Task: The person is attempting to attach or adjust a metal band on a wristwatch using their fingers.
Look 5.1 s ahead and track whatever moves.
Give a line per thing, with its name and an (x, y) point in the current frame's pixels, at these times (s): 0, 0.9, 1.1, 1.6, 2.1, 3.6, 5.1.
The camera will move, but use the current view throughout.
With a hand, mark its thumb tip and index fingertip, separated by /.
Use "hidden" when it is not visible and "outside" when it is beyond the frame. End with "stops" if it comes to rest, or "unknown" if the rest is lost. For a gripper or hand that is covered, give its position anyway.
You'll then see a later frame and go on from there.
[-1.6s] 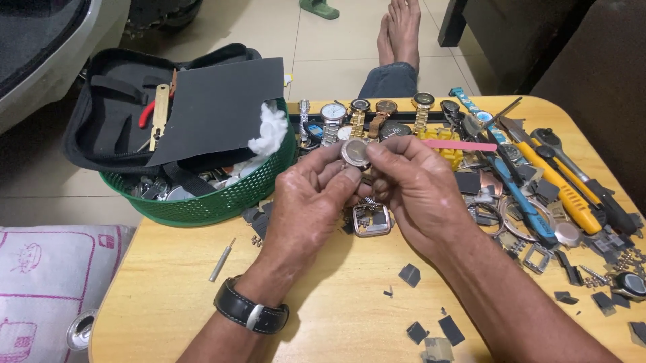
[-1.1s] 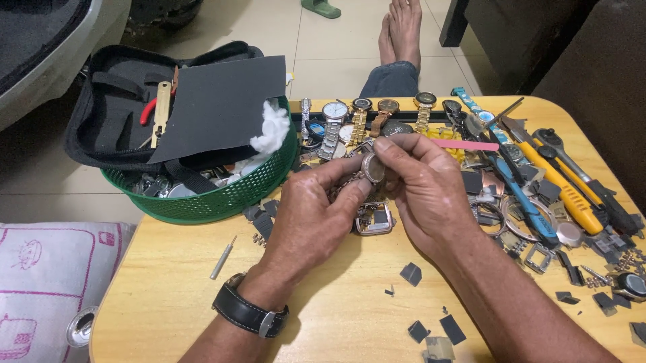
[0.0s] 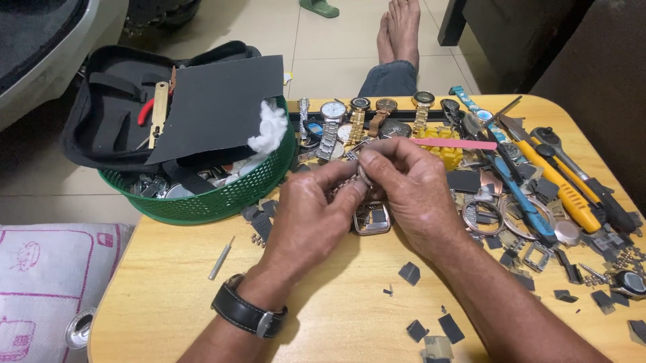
rose-gold metal-band wristwatch: (363, 175) (369, 175) (375, 175) (360, 155) (369, 167) (372, 163) (367, 154)
left hand: (358, 191)/(365, 168) (361, 193)/(368, 171) (364, 193)/(375, 171) (351, 175)/(352, 155) (365, 187)/(371, 164) (365, 181)/(367, 165) (359, 176)/(356, 154)
right hand: (365, 162)/(362, 155) (372, 160)/(366, 152) (379, 154)/(373, 148) (376, 159)/(366, 136) (373, 156)/(370, 138) (385, 148)/(385, 136) (381, 157)/(378, 131)

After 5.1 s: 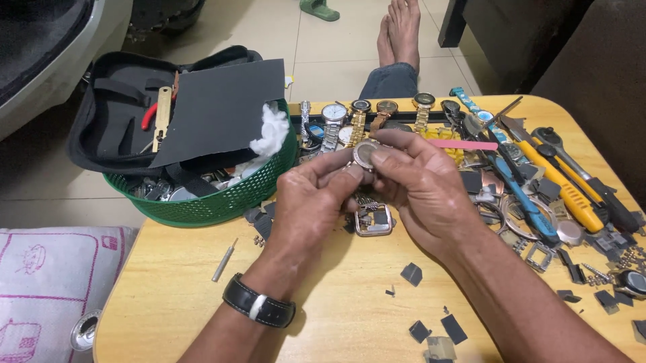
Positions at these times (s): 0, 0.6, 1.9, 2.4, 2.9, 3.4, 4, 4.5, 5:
rose-gold metal-band wristwatch: (366, 154) (371, 160) (368, 172) (366, 153) (379, 167) (370, 158) (377, 166) (371, 160) (370, 171)
left hand: (358, 177)/(355, 154) (362, 181)/(363, 157) (368, 187)/(370, 165) (357, 174)/(354, 151) (369, 185)/(373, 159) (361, 181)/(361, 157) (367, 185)/(369, 160) (360, 180)/(360, 156) (367, 190)/(371, 168)
right hand: (379, 158)/(377, 132) (388, 147)/(384, 136) (374, 158)/(373, 145) (385, 153)/(377, 130) (388, 147)/(391, 134) (370, 169)/(372, 139) (388, 147)/(392, 134) (388, 152)/(384, 133) (374, 160)/(378, 137)

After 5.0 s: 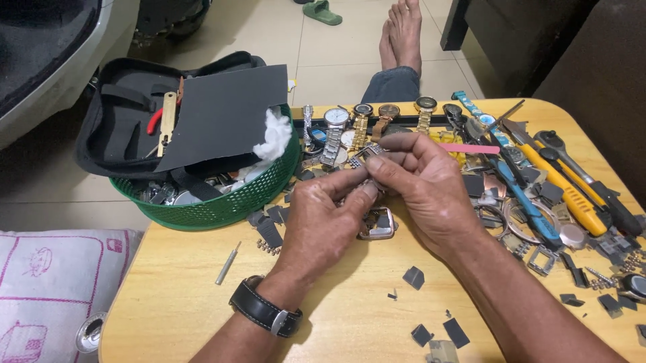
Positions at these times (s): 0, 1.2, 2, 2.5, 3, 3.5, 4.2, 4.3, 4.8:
rose-gold metal-band wristwatch: (372, 175) (373, 161) (377, 168) (372, 176) (379, 167) (369, 157) stops
left hand: (369, 194)/(373, 172) (364, 184)/(365, 160) (369, 183)/(373, 166) (372, 193)/(380, 175) (369, 182)/(372, 163) (358, 177)/(356, 156) (355, 171)/(358, 153) (358, 172)/(359, 153) (360, 176)/(360, 155)
right hand: (376, 164)/(380, 141) (373, 169)/(376, 138) (393, 151)/(393, 136) (377, 164)/(382, 143) (394, 152)/(394, 135) (375, 165)/(374, 141) (383, 155)/(372, 142) (384, 148)/(375, 149) (382, 158)/(374, 142)

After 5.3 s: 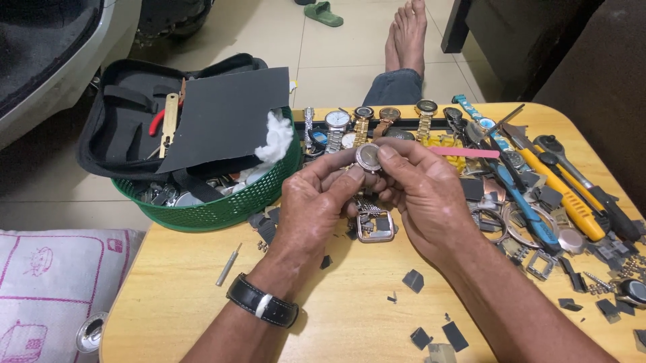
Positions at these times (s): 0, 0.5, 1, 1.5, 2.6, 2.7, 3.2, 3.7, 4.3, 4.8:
rose-gold metal-band wristwatch: (369, 157) (380, 163) (387, 169) (374, 162) (383, 166) (385, 167) (382, 167) (384, 172) (379, 165) (369, 170)
left hand: (358, 176)/(360, 155) (368, 183)/(369, 158) (374, 190)/(376, 160) (365, 185)/(365, 161) (362, 183)/(370, 161) (364, 184)/(372, 163) (360, 182)/(367, 159) (364, 186)/(372, 162) (358, 180)/(366, 157) (361, 169)/(361, 154)
right hand: (385, 156)/(374, 143) (395, 148)/(384, 144) (394, 143)/(389, 157) (376, 171)/(374, 145) (395, 143)/(389, 150) (395, 141)/(391, 149) (394, 144)/(385, 150) (389, 145)/(388, 153) (394, 151)/(387, 143) (380, 160)/(374, 147)

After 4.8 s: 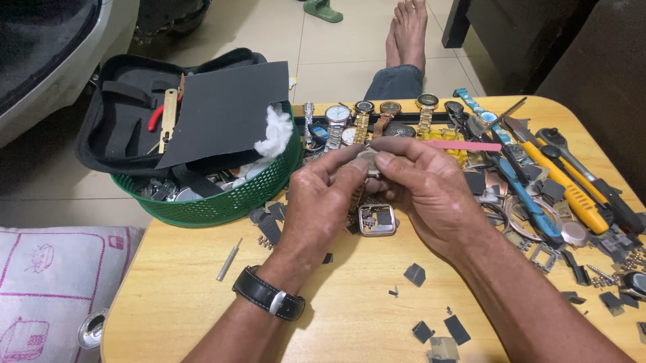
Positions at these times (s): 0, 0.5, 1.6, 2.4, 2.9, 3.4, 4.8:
left hand: (360, 161)/(360, 147) (358, 161)/(365, 147) (362, 160)/(372, 138) (353, 154)/(368, 141) (356, 156)/(364, 145) (346, 152)/(358, 150) (352, 155)/(366, 149)
right hand: (380, 152)/(374, 140) (388, 144)/(381, 139) (393, 141)/(373, 137) (387, 150)/(371, 132) (398, 139)/(378, 128) (379, 157)/(368, 139) (378, 159)/(370, 148)

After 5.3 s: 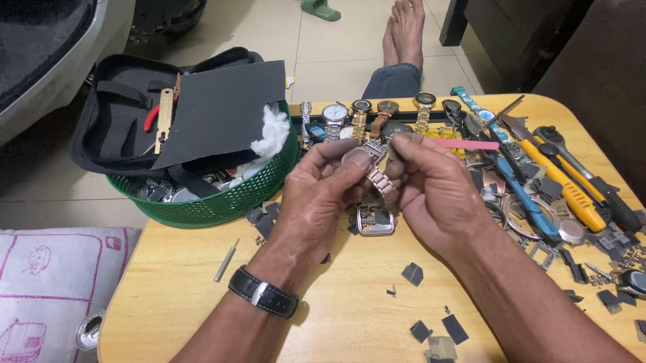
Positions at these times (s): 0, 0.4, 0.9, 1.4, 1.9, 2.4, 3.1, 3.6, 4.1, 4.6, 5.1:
rose-gold metal-band wristwatch: (358, 161) (350, 154) (358, 162) (372, 166) (362, 181) (362, 187) (357, 188) (362, 191) (359, 187) stops
square metal watch case frame: (376, 220) (376, 220) (376, 220) (376, 231) (369, 250) stops
left hand: (360, 166)/(353, 143) (346, 156)/(341, 128) (350, 152)/(345, 138) (381, 183)/(376, 154) (366, 167)/(374, 182) (375, 191)/(379, 147) (370, 186)/(383, 162) (373, 175)/(383, 173) (359, 168)/(368, 172) (375, 179)/(378, 164) (378, 185)/(381, 167)
right hand: (402, 136)/(395, 142) (372, 163)/(371, 162) (376, 163)/(376, 168) (414, 132)/(403, 136) (414, 129)/(400, 139) (378, 150)/(372, 165) (375, 155)/(382, 143) (378, 152)/(387, 143) (370, 161)/(372, 166) (387, 138)/(390, 149) (413, 129)/(401, 145)

